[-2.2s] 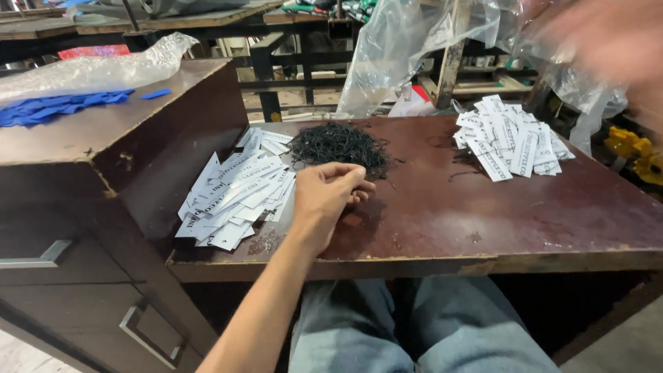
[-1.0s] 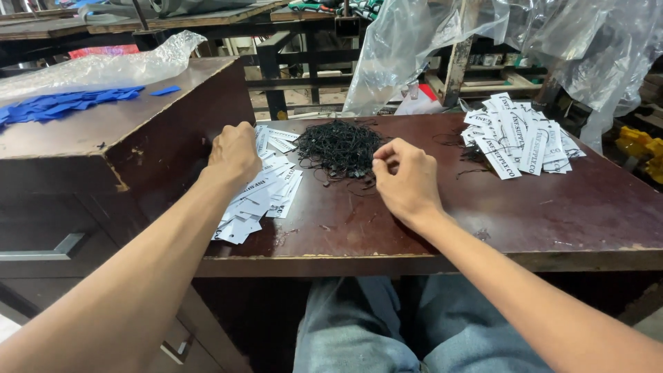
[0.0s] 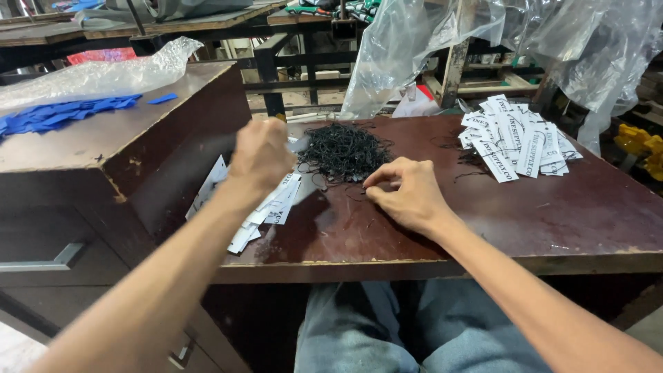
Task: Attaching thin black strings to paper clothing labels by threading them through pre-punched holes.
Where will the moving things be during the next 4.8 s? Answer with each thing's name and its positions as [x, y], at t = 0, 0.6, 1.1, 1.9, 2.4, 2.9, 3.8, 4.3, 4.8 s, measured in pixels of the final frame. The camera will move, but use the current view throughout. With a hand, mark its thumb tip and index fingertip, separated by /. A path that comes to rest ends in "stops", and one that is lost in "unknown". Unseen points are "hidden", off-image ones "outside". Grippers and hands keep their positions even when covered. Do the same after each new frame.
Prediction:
white paper clothing label: [296, 145] [341, 176] [369, 172] [373, 190] [373, 193] [374, 192] [376, 195] [365, 196] [366, 197]
thin black string: [363, 193] [379, 176] [388, 164] [392, 160] [389, 162] [383, 164] [380, 173] stops
left hand: [284, 151]/[285, 151] [327, 191]/[332, 185] [376, 173]/[358, 172] [382, 172]/[373, 169] [380, 175]/[378, 164] [379, 177]/[377, 165] [379, 175]/[380, 169] [372, 176]/[373, 168] [373, 180]/[370, 165]
right hand: [369, 191]/[364, 184] [378, 169]/[379, 173] [391, 158]/[386, 163] [391, 159]/[381, 170] [390, 160]/[379, 170] [391, 161]/[379, 166] [376, 166]/[376, 168] stops

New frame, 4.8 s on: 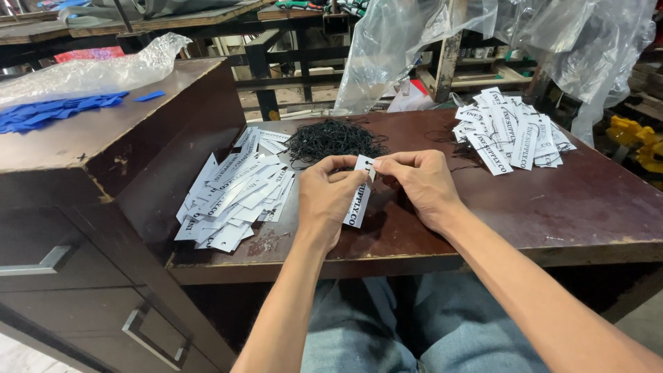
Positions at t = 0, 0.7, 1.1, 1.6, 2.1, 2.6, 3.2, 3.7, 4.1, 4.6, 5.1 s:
white paper clothing label: [359, 193] [371, 222] [353, 219] [321, 211] [288, 202] [289, 207] [289, 203] [294, 196] [276, 194] [283, 176] [275, 184]
thin black string: [370, 167] [368, 190] [364, 182] [332, 175] [293, 164] [293, 169] [289, 166] [291, 160] [268, 155] [278, 139] [287, 129]
pile of black strings: [333, 143] [333, 143] [333, 143] [333, 147] [338, 148] [335, 145] [340, 146] stops
left hand: [366, 176]/[364, 160] [373, 198]/[371, 179] [366, 182]/[361, 173] [335, 175]/[328, 164] [292, 164]/[287, 159] [292, 169]/[287, 163] [287, 164]/[281, 159] [289, 159]/[282, 153] [268, 158]/[260, 153] [275, 140]/[268, 134] [269, 147]/[262, 143]
right hand: [372, 164]/[368, 161] [367, 188]/[365, 176] [368, 183]/[364, 172] [364, 168]/[371, 151] [393, 157]/[388, 142] [363, 160]/[365, 145] [398, 145]/[393, 133] [390, 137]/[388, 134] [407, 145]/[406, 137] [369, 163]/[366, 159] [392, 141]/[390, 138]

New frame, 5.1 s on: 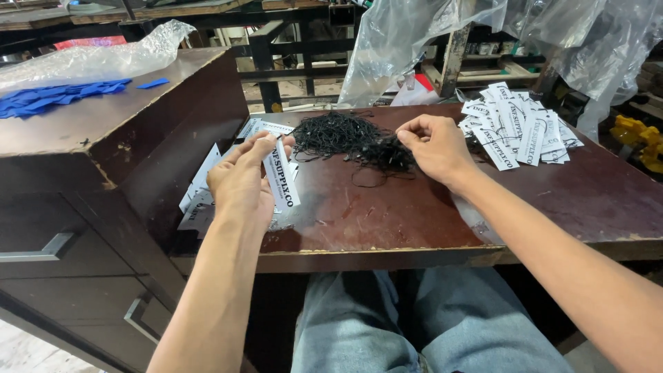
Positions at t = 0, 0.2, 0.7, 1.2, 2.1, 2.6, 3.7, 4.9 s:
white paper clothing label: [281, 174] [283, 171] [297, 146] [286, 152] [282, 179] [274, 177] [312, 172] [331, 178]
thin black string: [294, 118] [298, 113] [310, 101] [287, 110] hidden hidden hidden [330, 147]
left hand: [276, 136]/[268, 132] [294, 134]/[287, 128] [311, 98]/[306, 89] [283, 111]/[277, 106] [283, 145]/[277, 140] [257, 148]/[250, 147] [315, 134]/[307, 127] [332, 144]/[323, 137]
right hand: [399, 134]/[397, 131] [397, 138]/[396, 132] [387, 154]/[384, 148] [414, 136]/[412, 132] [361, 143]/[358, 142] [364, 158]/[365, 145] [340, 144]/[334, 137] [367, 147]/[366, 142]

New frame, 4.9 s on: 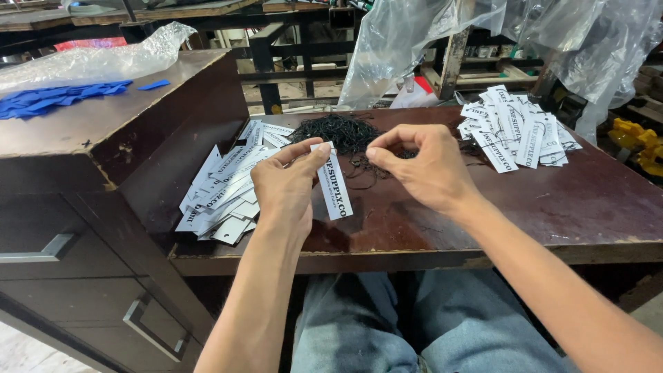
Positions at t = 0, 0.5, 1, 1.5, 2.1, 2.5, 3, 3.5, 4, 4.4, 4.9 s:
white paper clothing label: [331, 181] [329, 181] [325, 182] [320, 184] [418, 161] [510, 120] [510, 111] [509, 125] stops
thin black string: [330, 150] [326, 151] [319, 150] [316, 150] [411, 134] hidden hidden hidden hidden hidden hidden
pile of black strings: [343, 138] [343, 138] [343, 138] [343, 138] [343, 138] [356, 138] [354, 150] [355, 153] [341, 153] stops
left hand: [332, 147]/[324, 140] [330, 148]/[320, 142] [318, 148]/[310, 143] [318, 148]/[310, 144] [411, 128]/[405, 131] [397, 151]/[350, 109] [338, 161]/[350, 141] [318, 163]/[330, 138] [255, 173]/[246, 163] [253, 181]/[246, 173] [263, 172]/[251, 164]
right hand: [367, 151]/[366, 145] [398, 157]/[395, 151] [413, 160]/[414, 154] [442, 170]/[442, 173] [420, 174]/[415, 174] [507, 140]/[508, 138] [514, 114]/[527, 110] [460, 146]/[456, 141] [461, 133]/[480, 105] [471, 133]/[488, 101] [416, 152]/[410, 144]

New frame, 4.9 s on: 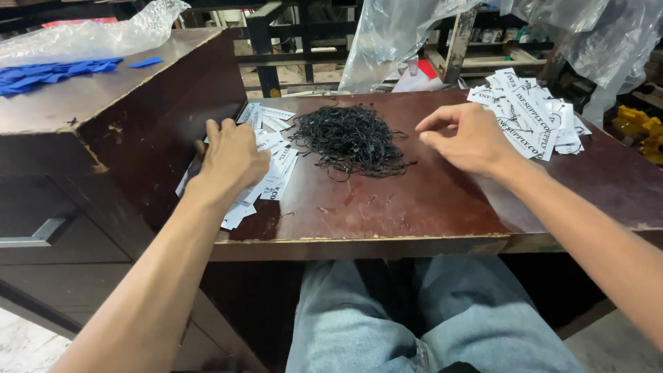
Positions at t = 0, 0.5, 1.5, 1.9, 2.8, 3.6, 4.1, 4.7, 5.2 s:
white paper clothing label: hidden hidden hidden hidden [355, 144] [305, 138] [325, 144] [345, 174] [363, 177]
thin black string: hidden hidden [349, 180] [355, 171] [399, 139] [411, 160] [442, 160] [401, 154] [391, 147]
left hand: [262, 157]/[250, 149] [256, 149]/[253, 149] [247, 144]/[250, 131] [255, 141]/[259, 114] [396, 145]/[387, 132] [342, 151]/[342, 148] [355, 118]/[339, 174] [353, 147]/[355, 150] [371, 157]/[371, 148]
right hand: [421, 138]/[415, 129] [394, 163]/[388, 155] [350, 176]/[350, 178] [351, 170]/[363, 172] [397, 133]/[395, 127] [438, 167]/[433, 163] [463, 152]/[439, 143] [406, 158]/[402, 153] [376, 156]/[374, 154]

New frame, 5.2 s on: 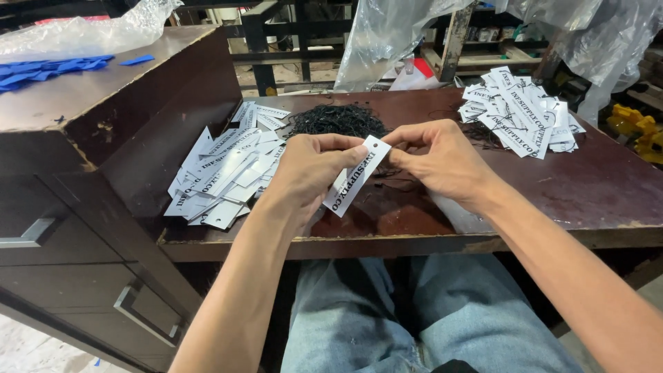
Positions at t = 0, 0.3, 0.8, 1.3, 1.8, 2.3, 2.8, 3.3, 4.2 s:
white paper clothing label: [356, 176] [355, 177] [358, 185] [361, 184] [375, 185] [374, 173] [379, 162] [377, 160] [378, 156]
thin black string: [384, 145] [381, 145] [372, 154] [377, 150] [378, 146] [376, 145] [374, 150] [374, 147] [358, 128]
left hand: [365, 156]/[365, 146] [369, 158]/[369, 147] [367, 163]/[370, 155] [366, 161]/[369, 158] [366, 162]/[370, 158] [367, 152]/[366, 150] [377, 144]/[363, 147] [374, 143]/[370, 144] [345, 128]/[350, 138]
right hand: [369, 155]/[368, 153] [370, 154]/[365, 153] [373, 158]/[372, 162] [383, 150]/[374, 151] [377, 146]/[371, 136] [382, 149]/[381, 143] [378, 157]/[383, 148] [379, 154]/[383, 147] [389, 186]/[386, 174]

